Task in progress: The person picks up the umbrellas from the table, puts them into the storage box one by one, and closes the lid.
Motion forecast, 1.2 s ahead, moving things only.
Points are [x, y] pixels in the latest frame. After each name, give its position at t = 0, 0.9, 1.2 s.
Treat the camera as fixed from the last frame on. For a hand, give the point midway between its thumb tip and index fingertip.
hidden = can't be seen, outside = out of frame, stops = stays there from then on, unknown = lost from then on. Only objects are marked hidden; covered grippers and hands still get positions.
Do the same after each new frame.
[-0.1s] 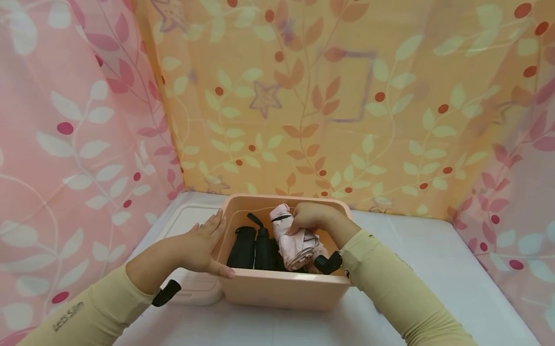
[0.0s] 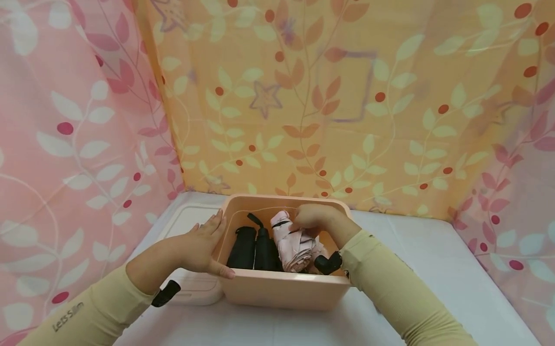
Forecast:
pale pink folded umbrella with black trim: [293, 242] [298, 253] [298, 253]
right hand: [291, 234] [289, 213] [303, 201]

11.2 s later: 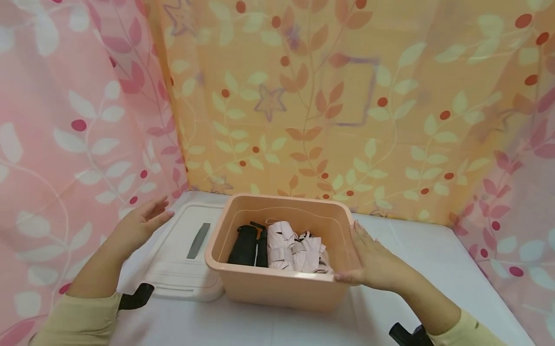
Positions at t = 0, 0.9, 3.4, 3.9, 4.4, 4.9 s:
white box lid with gray handle: [195, 243] [195, 243] [193, 230] [190, 219] [187, 194] [180, 167]
left hand: [168, 207] [139, 251] [145, 233] [141, 225] [133, 210] [119, 185]

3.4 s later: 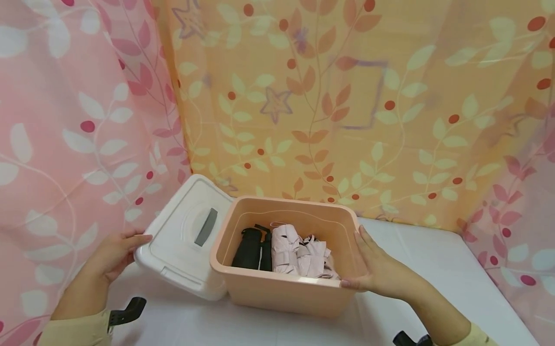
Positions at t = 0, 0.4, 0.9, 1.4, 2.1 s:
white box lid with gray handle: [198, 232] [195, 221] [192, 196] [185, 169] hidden
left hand: [150, 235] [146, 226] [139, 211] [126, 186] unknown

